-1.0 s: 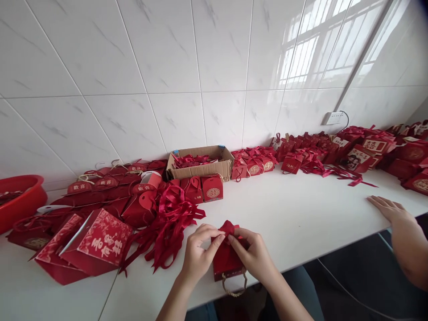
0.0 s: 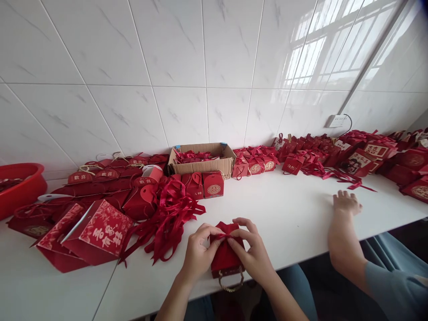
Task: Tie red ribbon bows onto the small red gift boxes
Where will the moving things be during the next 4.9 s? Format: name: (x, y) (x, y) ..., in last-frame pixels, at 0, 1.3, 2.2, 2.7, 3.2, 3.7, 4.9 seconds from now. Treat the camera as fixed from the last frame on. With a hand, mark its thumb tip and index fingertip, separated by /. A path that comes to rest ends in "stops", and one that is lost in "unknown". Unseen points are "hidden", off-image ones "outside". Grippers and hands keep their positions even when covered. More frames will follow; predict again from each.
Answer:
red satin ribbon: (225, 232) (232, 248) (224, 251) (227, 252) (228, 250) (232, 248) (233, 253)
left hand: (220, 237)/(224, 238) (222, 246)/(227, 248) (212, 237)/(216, 239) (217, 255)/(218, 253) (223, 241)/(216, 246) (224, 250)/(220, 246) (226, 243)/(221, 254)
right hand: (231, 238)/(227, 241) (239, 246)/(234, 233) (241, 253)/(217, 261) (244, 252)/(221, 267) (242, 252)/(221, 265) (238, 238)/(241, 238) (245, 243)/(254, 245)

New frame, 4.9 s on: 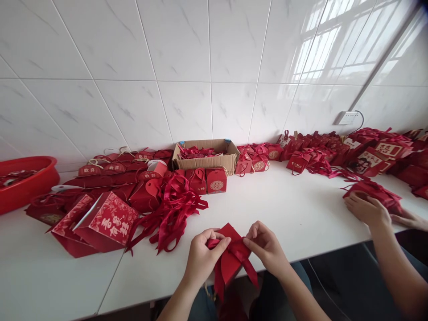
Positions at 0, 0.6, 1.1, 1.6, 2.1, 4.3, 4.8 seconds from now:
small red gift box with rope handles: (229, 256) (230, 256) (269, 248) (287, 163) stops
small red gift box with rope handles: (216, 181) (216, 181) (216, 181) (216, 181) (216, 181) (232, 216) (229, 223)
red satin ribbon: (234, 246) (233, 246) (277, 242) (289, 155) stops
red satin ribbon: hidden hidden hidden hidden hidden (264, 247) (274, 253)
left hand: (227, 237)/(222, 247) (226, 241)/(212, 253) (219, 245)/(208, 222) (173, 229)/(158, 218) (179, 235)/(179, 235) (228, 211)/(226, 207) (224, 220)/(226, 203)
right hand: (246, 238)/(255, 240) (260, 245)/(257, 240) (277, 272)/(284, 230) (286, 215)/(294, 208) (274, 223)/(274, 218) (325, 266)/(329, 251) (275, 232)/(277, 238)

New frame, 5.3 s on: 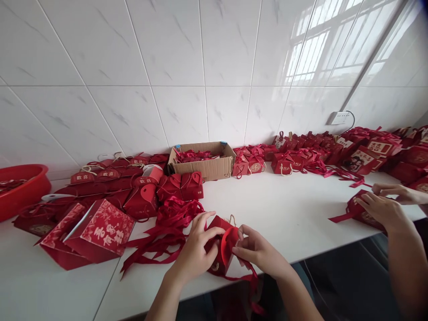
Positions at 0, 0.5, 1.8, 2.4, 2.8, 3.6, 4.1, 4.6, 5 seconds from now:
red satin ribbon: (250, 272) (241, 263) (235, 242) (213, 233) (210, 232) (234, 246) (235, 243) (236, 244) (239, 236)
left hand: (213, 242)/(226, 235) (219, 237)/(226, 239) (217, 226)/(220, 221) (203, 230)/(205, 221) (205, 230)/(207, 225) (204, 230)/(204, 230) (206, 232)/(201, 236) (203, 246)/(208, 252) (186, 216)/(188, 206)
right hand: (233, 246)/(240, 245) (227, 240)/(234, 239) (248, 221)/(244, 226) (217, 229)/(220, 242) (215, 228)/(214, 239) (241, 246)/(243, 260) (248, 235)/(249, 243) (246, 257)/(241, 257) (270, 228)/(265, 218)

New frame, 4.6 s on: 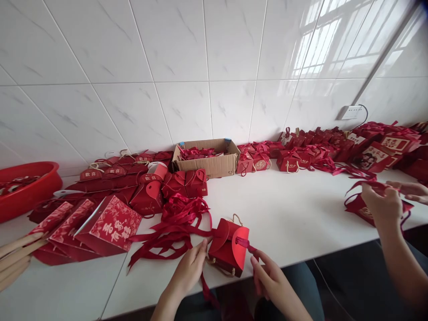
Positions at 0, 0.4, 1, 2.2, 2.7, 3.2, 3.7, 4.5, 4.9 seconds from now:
red satin ribbon: (241, 242) (244, 234) (246, 235) (248, 229) (251, 229) (240, 190) (243, 197) (234, 229) (232, 234)
left hand: (208, 242)/(212, 249) (190, 213)/(192, 203) (187, 193)/(181, 202) (201, 184)/(198, 178) (227, 185)/(222, 185) (240, 190)/(228, 186) (245, 205)/(236, 189) (176, 223)/(174, 220) (208, 230)/(207, 224)
right hand: (250, 255)/(246, 254) (276, 226)/(270, 216) (279, 201)/(270, 208) (272, 177)/(262, 182) (269, 178)/(261, 183) (248, 182)/(246, 186) (249, 189)/(244, 202) (300, 228)/(291, 225) (262, 231)/(260, 220)

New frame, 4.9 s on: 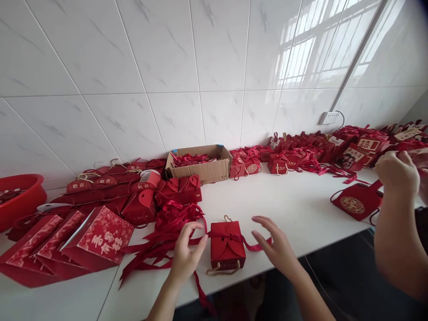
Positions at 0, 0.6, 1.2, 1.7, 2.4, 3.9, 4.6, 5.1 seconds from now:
left hand: (203, 235)/(202, 229) (217, 236)/(210, 225) (218, 233)/(202, 241) (219, 238)/(213, 234) (225, 227)/(226, 228) (221, 234)/(222, 234) (218, 238)/(221, 240) (224, 235)/(224, 233)
right hand: (255, 232)/(253, 221) (230, 238)/(237, 231) (246, 237)/(252, 253) (232, 234)/(226, 236) (228, 235)/(227, 237) (227, 231)/(235, 228) (229, 236)/(225, 240) (229, 233)/(224, 241)

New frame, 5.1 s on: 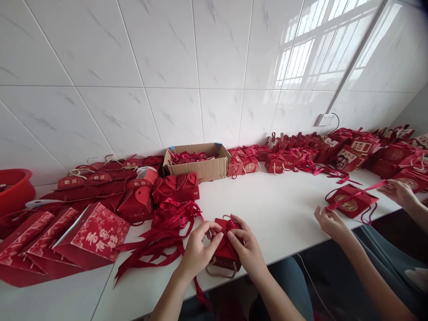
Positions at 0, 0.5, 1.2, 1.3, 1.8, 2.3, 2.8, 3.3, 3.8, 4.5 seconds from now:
small red gift box with rope handles: (227, 247) (225, 255) (224, 258) (224, 257) (224, 256) (226, 252) (228, 255) stops
red satin ribbon: (227, 231) (229, 242) (226, 252) (225, 247) (227, 244) (230, 243) (230, 241) (230, 237) (231, 244) (229, 244)
left hand: (222, 233)/(223, 231) (222, 235)/(226, 238) (219, 238)/(222, 244) (217, 236)/(219, 242) (222, 238)/(220, 245) (219, 235)/(214, 241) (226, 236)/(223, 238) (228, 233)/(216, 239) (231, 242)/(223, 243) (232, 245)/(223, 244)
right hand: (227, 230)/(222, 239) (241, 236)/(236, 229) (236, 244)/(218, 248) (235, 249)/(217, 254) (238, 249)/(218, 253) (239, 246)/(222, 253) (239, 231)/(234, 223) (235, 226)/(237, 219) (243, 228)/(251, 226) (247, 233)/(253, 232)

